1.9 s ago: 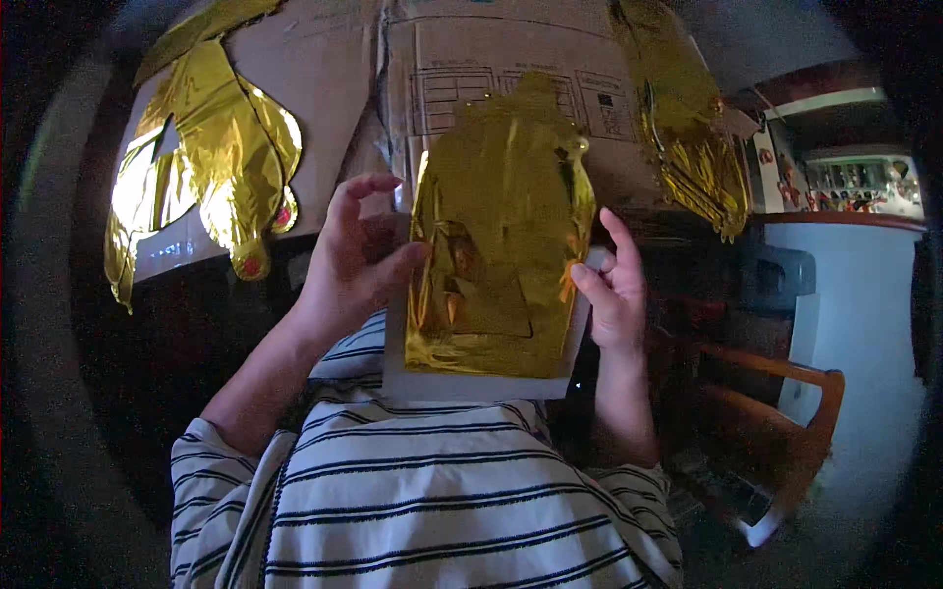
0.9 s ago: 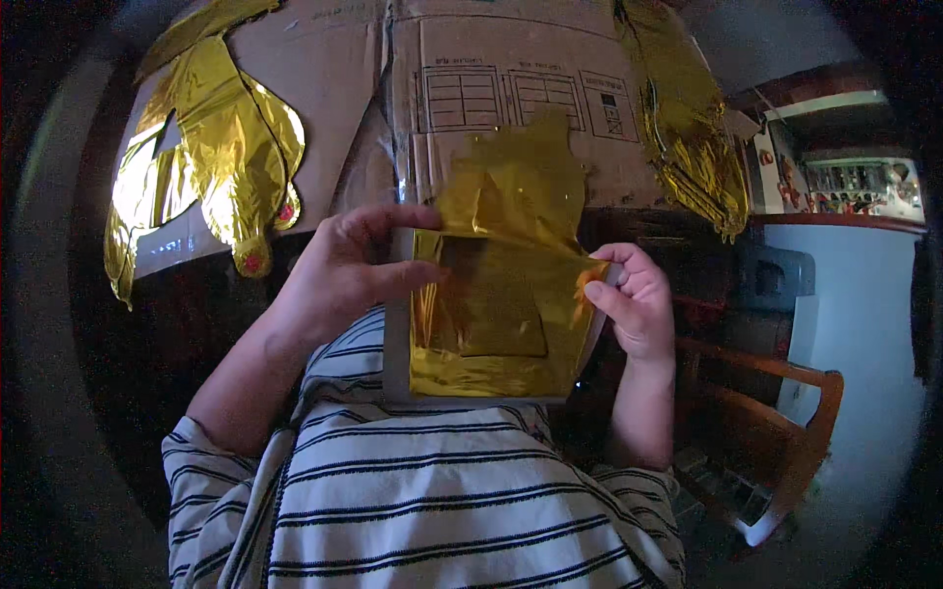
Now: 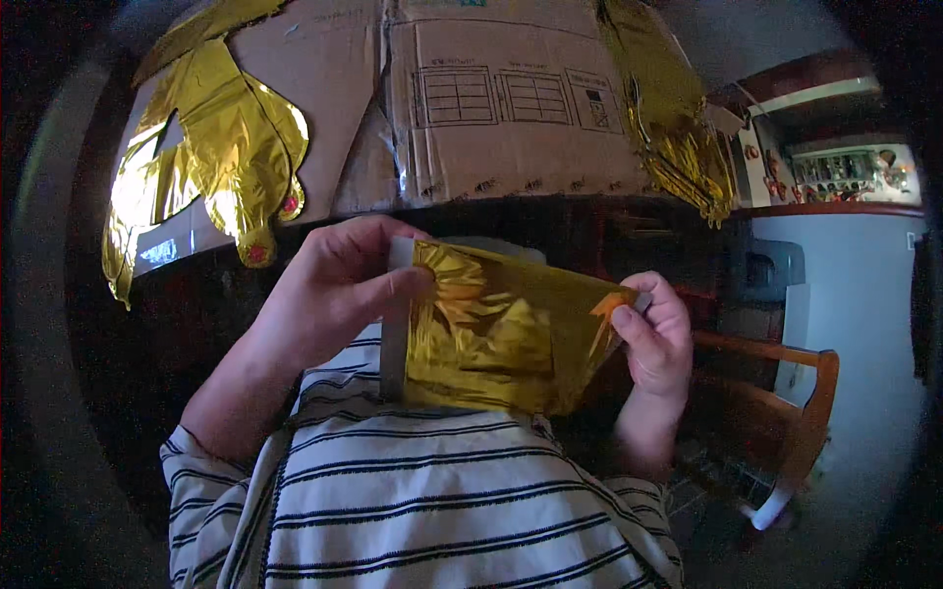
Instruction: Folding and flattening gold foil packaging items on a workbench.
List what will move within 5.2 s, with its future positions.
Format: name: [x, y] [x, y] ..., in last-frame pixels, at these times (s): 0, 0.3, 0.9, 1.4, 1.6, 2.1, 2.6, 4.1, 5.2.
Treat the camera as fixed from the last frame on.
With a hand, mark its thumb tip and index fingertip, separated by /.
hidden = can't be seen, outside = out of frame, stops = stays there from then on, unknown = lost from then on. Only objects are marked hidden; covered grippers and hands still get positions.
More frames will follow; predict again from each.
folded gold foil balloon: [504, 330] [495, 289] [481, 238] [473, 229] [478, 199] [487, 115] [491, 113] [492, 117] [471, 109]
white backing card with hang slot: [498, 339] [489, 308] [477, 265] [468, 258] [472, 230] [489, 150] [486, 144] [486, 148] hidden
left hand: [421, 280]/[435, 255] [424, 220]/[435, 200] [423, 212]/[413, 136] [412, 202]/[423, 167] [409, 174]/[415, 138] [435, 102]/[429, 76] [474, 126]/[451, 53] [461, 150]/[437, 75] [402, 117]/[375, 46]
right hand: [613, 317]/[617, 288] [589, 263]/[583, 259] [562, 206]/[553, 203] [543, 233]/[554, 175] [549, 201]/[576, 145] [548, 119]/[546, 94] [544, 118]/[547, 92] [587, 143]/[587, 121] [487, 119]/[513, 75]

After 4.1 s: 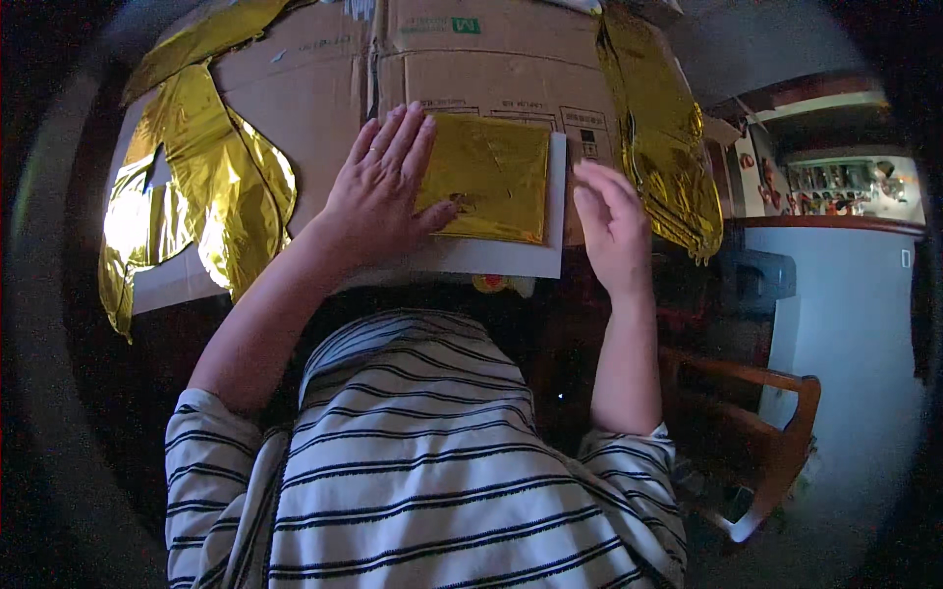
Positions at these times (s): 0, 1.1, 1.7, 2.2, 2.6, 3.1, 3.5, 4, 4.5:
folded gold foil balloon: [480, 177] [458, 175] [458, 175] [458, 175] [458, 175] [458, 175] [470, 175] [478, 179] [483, 176]
left hand: [450, 197]/[426, 116] [390, 166]/[362, 86] [479, 190]/[455, 110] [469, 191]/[449, 116] [386, 136]/[364, 68] [334, 202]/[341, 160] [415, 227]/[423, 184] [465, 190]/[451, 114] [478, 188]/[457, 112]
right hand: [577, 193]/[578, 168] [477, 162]/[505, 114] [481, 164]/[506, 114] [507, 181]/[539, 126] [527, 169]/[555, 118] [583, 239]/[587, 245] [537, 247]/[569, 234] [541, 250]/[566, 236] [541, 245]/[549, 247]

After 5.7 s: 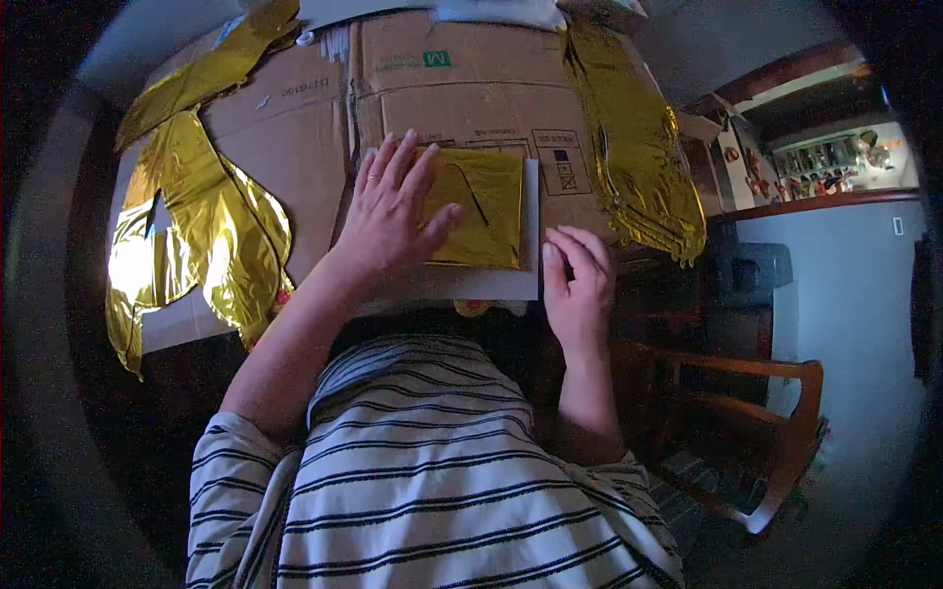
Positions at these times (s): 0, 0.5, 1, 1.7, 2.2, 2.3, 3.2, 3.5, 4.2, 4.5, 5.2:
white backing card with hang slot: [457, 227] [457, 227] [457, 227] [472, 228] [565, 237] [592, 237] [612, 143] [590, 140] [570, 137] stops
left hand: [451, 208]/[428, 145] [354, 180]/[355, 127] [461, 233]/[442, 153] unknown
right hand: [549, 247]/[552, 230] [495, 215]/[513, 156] [505, 218]/[524, 167] [548, 265]/[539, 269] [643, 266]/[631, 271] [667, 271]/[658, 274] [654, 195]/[646, 193] [634, 191]/[626, 191] [626, 188]/[629, 201] [592, 214]/[591, 225] [556, 205]/[558, 200]

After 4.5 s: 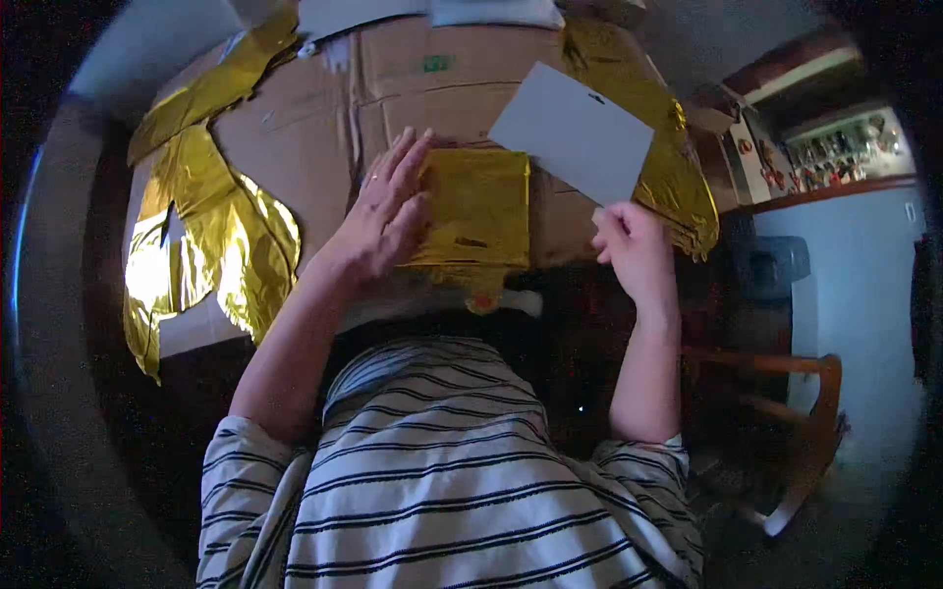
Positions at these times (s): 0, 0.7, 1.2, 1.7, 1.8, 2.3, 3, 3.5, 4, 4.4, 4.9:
left hand: [419, 195]/[422, 136] [358, 184]/[356, 150] [444, 224]/[427, 155] [454, 218]/[425, 153] [453, 219]/[427, 154] unknown
right hand: [600, 210]/[600, 221] [563, 203]/[565, 197] [585, 208]/[589, 212] [542, 220]/[537, 228] [538, 215]/[534, 225] [527, 228]/[533, 244] [529, 260]/[532, 267] [524, 263]/[530, 269] [524, 265]/[531, 270] [535, 259]/[536, 267] [526, 261]/[509, 284]

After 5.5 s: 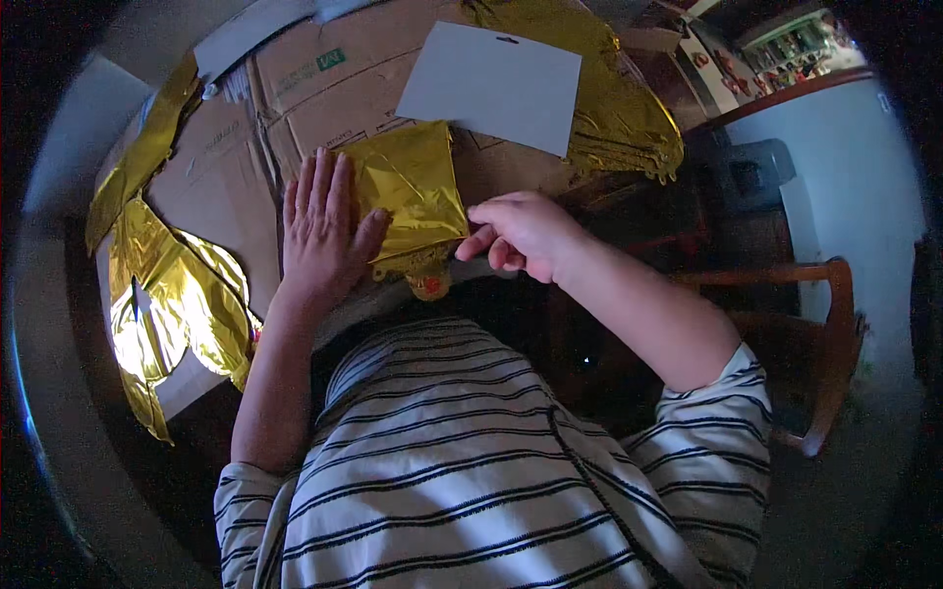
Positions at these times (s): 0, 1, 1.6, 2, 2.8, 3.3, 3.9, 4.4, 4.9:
left hand: [378, 211]/[340, 155] [398, 224]/[362, 156] unknown
right hand: [469, 210]/[461, 227] [463, 209]/[475, 214] [453, 213]/[460, 219] [454, 218]/[461, 212] [454, 255]/[458, 215] [438, 267]/[445, 208] [470, 244]/[468, 176] [471, 158]/[468, 139] [432, 222]/[415, 180]

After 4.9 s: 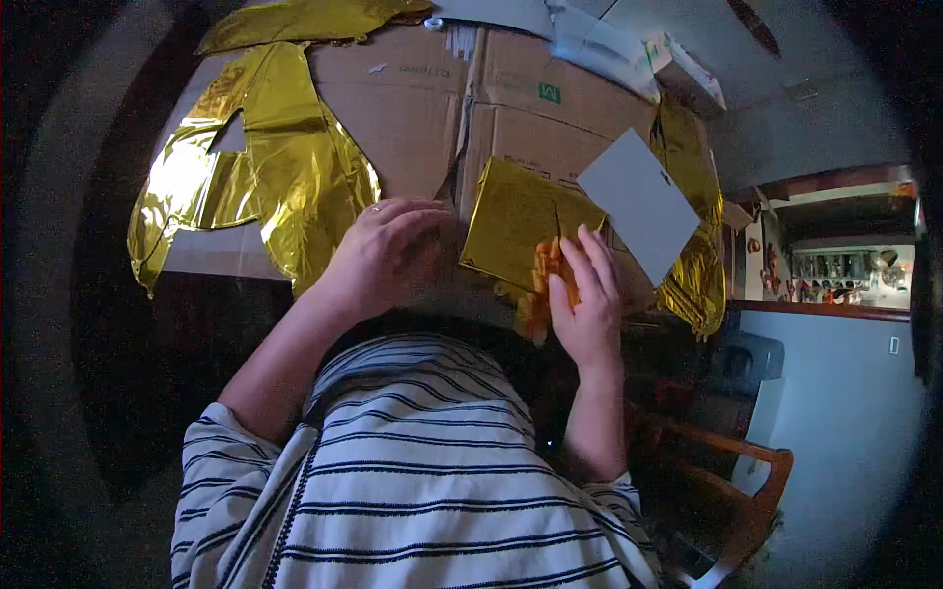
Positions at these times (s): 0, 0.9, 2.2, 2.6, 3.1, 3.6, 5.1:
folded gold foil balloon: [530, 228] [536, 237] [556, 183] [551, 193] [543, 198] [539, 203] [550, 179]
left hand: [435, 260]/[444, 216] [452, 234]/[470, 205] [470, 149]/[488, 133] [471, 189]/[488, 170] [466, 189]/[486, 174] [508, 127]/[526, 116] [503, 168]/[520, 139]
right hand: [557, 277]/[568, 240] [591, 300]/[585, 277] [643, 173]/[637, 167] [605, 115]/[611, 121] [607, 126]/[611, 102] [603, 142]/[585, 121] [531, 227]/[531, 193]

